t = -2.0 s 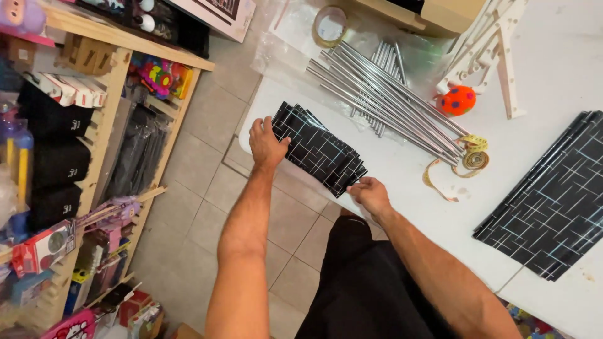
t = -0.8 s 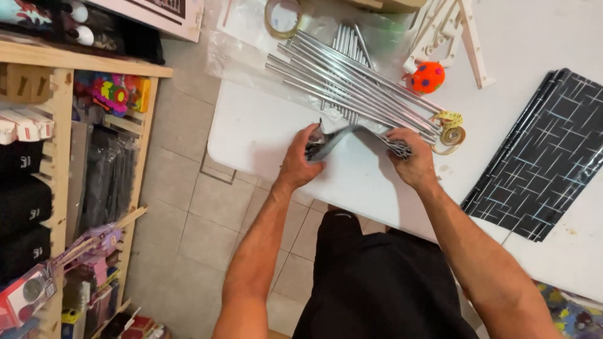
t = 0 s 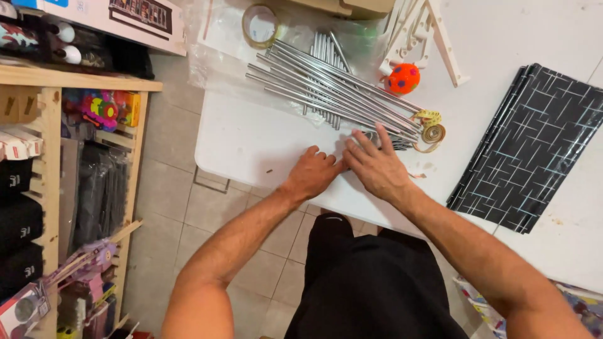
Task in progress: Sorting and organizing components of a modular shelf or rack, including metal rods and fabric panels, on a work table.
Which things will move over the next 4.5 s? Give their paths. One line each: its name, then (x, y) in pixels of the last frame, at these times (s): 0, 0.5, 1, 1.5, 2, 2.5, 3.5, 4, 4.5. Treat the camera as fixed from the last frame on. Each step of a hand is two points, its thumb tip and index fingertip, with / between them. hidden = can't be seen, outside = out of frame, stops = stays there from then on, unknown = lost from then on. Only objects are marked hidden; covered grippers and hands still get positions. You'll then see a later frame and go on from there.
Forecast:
stack of small black patterned panels: (363, 141) (352, 159) (471, 195) (552, 157) (558, 157) stops
bundle of long metal rods: (332, 90) (332, 90) (332, 90) (332, 90) (332, 90) (332, 95) (321, 203) (256, 214) (349, 200)
yellow measuring tape: (431, 128) (431, 128) (431, 128) (431, 128) (431, 128) (431, 128) (405, 150) (393, 140) (440, 117)
left hand: (332, 168)/(343, 164) (309, 166)/(308, 165) (394, 159)/(390, 146) outside outside (406, 250)/(406, 242) (392, 202)/(366, 209) (305, 222)/(280, 230) (395, 195)/(376, 205)
right hand: (356, 162)/(344, 152) (392, 157)/(390, 148) (482, 201)/(492, 193) (510, 194)/(514, 198) (464, 175)/(472, 159) (372, 123)/(373, 91) (353, 160)/(355, 144) (401, 130)/(401, 130) (393, 202)/(385, 161)

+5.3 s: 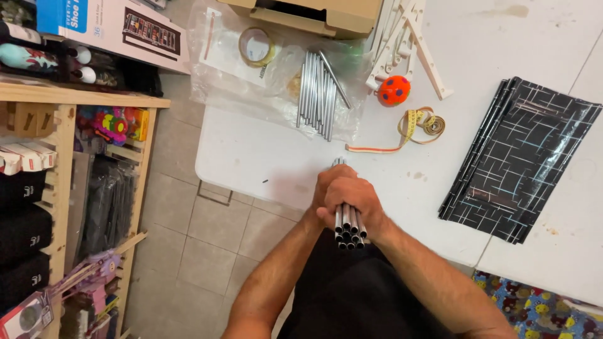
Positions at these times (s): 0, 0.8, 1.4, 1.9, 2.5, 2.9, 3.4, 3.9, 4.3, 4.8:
bundle of long metal rods: (346, 205) (452, 183) (507, 168) (509, 178) (515, 172) (532, 182) (516, 175) outside outside outside
bundle of short metal rods: (318, 94) (318, 94) (318, 94) (328, 91) (325, 86) (330, 113) (390, 125) (457, 127) (465, 127) (466, 125)
left hand: (355, 191)/(351, 187) (384, 208)/(374, 198) (353, 130)/(346, 123) (347, 94)/(313, 87) (330, 106)/(318, 95) (348, 128)/(344, 121) (399, 127)/(399, 123) (466, 150)/(452, 130) (471, 152)/(460, 134) (473, 153)/(461, 122)
right hand: (315, 210)/(331, 215) (418, 180)/(440, 180) (433, 191)/(451, 189) (427, 204)/(445, 203) (428, 199)/(446, 200) (437, 202)/(454, 204) (437, 214)/(450, 220) (491, 221)/(506, 224) (542, 235)/(558, 238) (546, 230)/(563, 234)

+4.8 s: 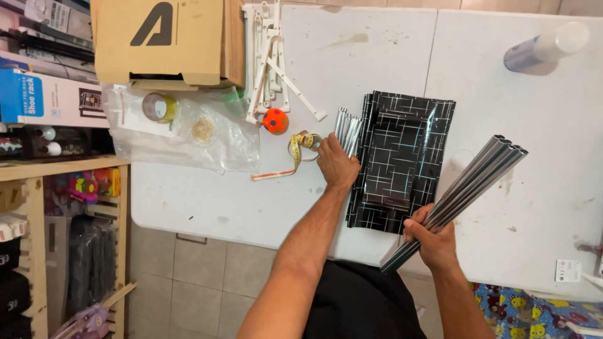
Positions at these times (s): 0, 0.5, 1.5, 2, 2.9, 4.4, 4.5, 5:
bundle of long metal rods: (457, 198) (396, 182) (386, 161) stops
small bag of rubber bands: (203, 129) (203, 129) (203, 129) (215, 139) (331, 79) stops
large clear plastic bag: (186, 141) (186, 141) (186, 141) (186, 141) (186, 141) (190, 138) (186, 139) (197, 169)
left hand: (353, 159)/(333, 134) (325, 201)/(319, 181) (195, 140)/(167, 136) (176, 151)/(181, 140) (236, 167)/(230, 157) (184, 182)/(176, 160) (190, 182)/(183, 161) (171, 182)/(150, 172)
right hand: (404, 220)/(417, 221) (377, 192)/(384, 193) (328, 207)/(345, 190) (305, 221)/(309, 207) (336, 94)/(358, 92) (228, 165)/(247, 148) (235, 166)/(247, 154) (258, 195)/(266, 188)

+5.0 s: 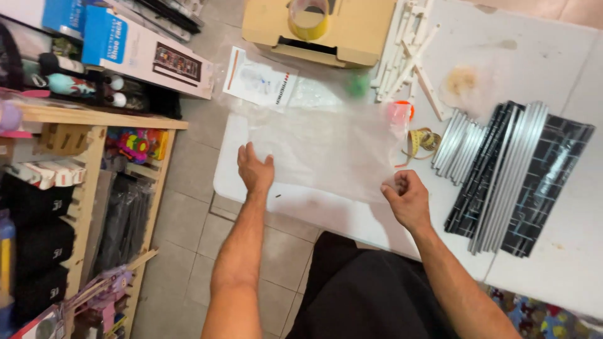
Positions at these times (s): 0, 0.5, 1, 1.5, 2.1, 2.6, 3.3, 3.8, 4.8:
large clear plastic bag: (325, 151) (351, 176) (352, 186) (358, 193) (357, 194) (359, 196) (360, 194) (356, 174) (372, 173)
left hand: (270, 158)/(250, 144) (321, 170)/(319, 152) (403, 209)/(401, 206) (405, 215)/(406, 212) (407, 222)/(412, 220) (416, 238)/(409, 240) (400, 261)/(384, 259) (403, 204)/(398, 204) (505, 215)/(500, 188)
right hand: (385, 188)/(394, 182) (410, 230)/(425, 209) (402, 229)/(414, 207) (408, 219)/(412, 206) (405, 220)/(407, 212) (403, 236)/(403, 237) (345, 221)/(330, 206) (461, 237)/(476, 217) (527, 189)/(530, 196)

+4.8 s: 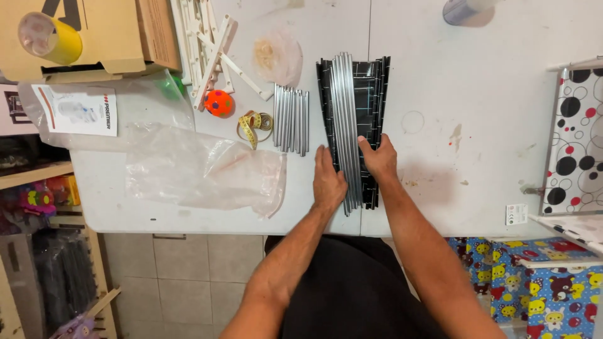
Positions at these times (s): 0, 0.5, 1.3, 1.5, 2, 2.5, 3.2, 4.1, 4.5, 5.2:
stack of large black patterned panels: (360, 127) (365, 128) (348, 188) (347, 186) (290, 187) (247, 193) (171, 205) (382, 108) (399, 107) (375, 80)
bundle of long metal rods: (347, 132) (363, 130) (349, 188) (349, 187) (297, 195) (252, 199) (175, 208) (380, 113) (399, 111) (377, 84)
large clear plastic bag: (205, 169) (205, 169) (202, 166) (204, 170) (219, 165) (162, 195) (141, 192) (379, 104) (398, 96) (375, 88)
left hand: (339, 172)/(327, 147) (364, 200)/(367, 177) (262, 173)/(261, 172) (268, 174)/(266, 173) (303, 198)/(299, 188) (249, 229)/(249, 226) (228, 246)/(233, 232) (362, 196)/(350, 194) (391, 168)/(383, 168) (351, 179)/(349, 182)
right hand: (363, 138)/(374, 143) (344, 148)/(371, 139) (357, 202)/(359, 188) (353, 199)/(350, 187) (302, 205)/(298, 198) (247, 200)/(245, 187) (130, 234)/(146, 181) (368, 114)/(387, 104) (372, 160)/(398, 113) (350, 135)/(365, 109)

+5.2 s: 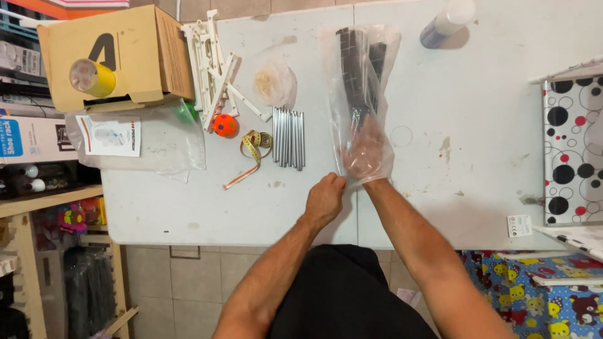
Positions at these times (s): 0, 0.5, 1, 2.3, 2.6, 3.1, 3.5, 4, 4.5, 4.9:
stack of large black patterned panels: (363, 99) (349, 106) stops
bundle of long metal rods: (365, 102) (353, 104) stops
bundle of short metal rods: (289, 138) (289, 138) (290, 138) (288, 134) (285, 178) (352, 219) (358, 224) (345, 184) (348, 109) (350, 108)
large clear plastic bag: (362, 105) (360, 106) (355, 110) (355, 110) (355, 110) (353, 110) (352, 113) (349, 111) (349, 104) (354, 108)
left hand: (342, 188)/(340, 191) (319, 186)/(322, 186) (284, 158)/(279, 144) (269, 185)/(272, 173) (266, 194)/(270, 190) (338, 181)/(338, 179) (330, 182)/(334, 180) (338, 184)/(337, 186) (343, 180)/(344, 184) (340, 187)/(342, 189)
right hand: (340, 147)/(352, 124) (343, 222)/(347, 216) (292, 191)/(294, 170) (278, 140)/(293, 128) (272, 188)/(277, 176) (345, 227)/(346, 213) (349, 236)/(349, 223) (336, 185)/(340, 171) (327, 113)/(357, 99) (342, 189)/(357, 164)

